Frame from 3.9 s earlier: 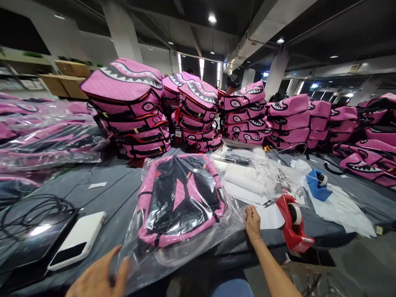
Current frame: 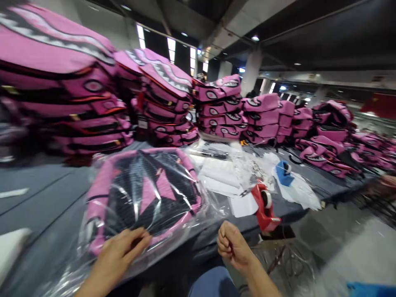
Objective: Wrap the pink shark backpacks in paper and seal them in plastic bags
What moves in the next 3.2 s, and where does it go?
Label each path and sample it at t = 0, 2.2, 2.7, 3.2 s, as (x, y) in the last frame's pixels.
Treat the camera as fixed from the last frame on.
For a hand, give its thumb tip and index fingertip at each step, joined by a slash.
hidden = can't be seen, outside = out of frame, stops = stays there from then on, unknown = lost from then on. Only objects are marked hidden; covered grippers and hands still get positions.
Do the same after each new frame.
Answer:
right hand: (223, 225)/(224, 233) (271, 206)/(271, 216) (275, 214)/(276, 219) (196, 244)/(202, 245)

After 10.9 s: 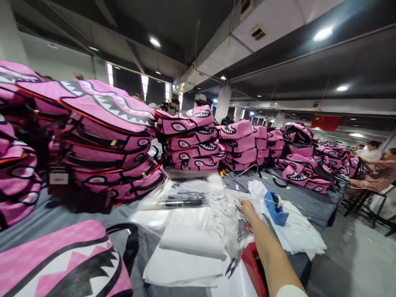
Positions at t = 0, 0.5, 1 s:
small white packet: (238, 204) (247, 210) hidden
right hand: (236, 206)/(238, 205) (247, 210)/(248, 212) unknown

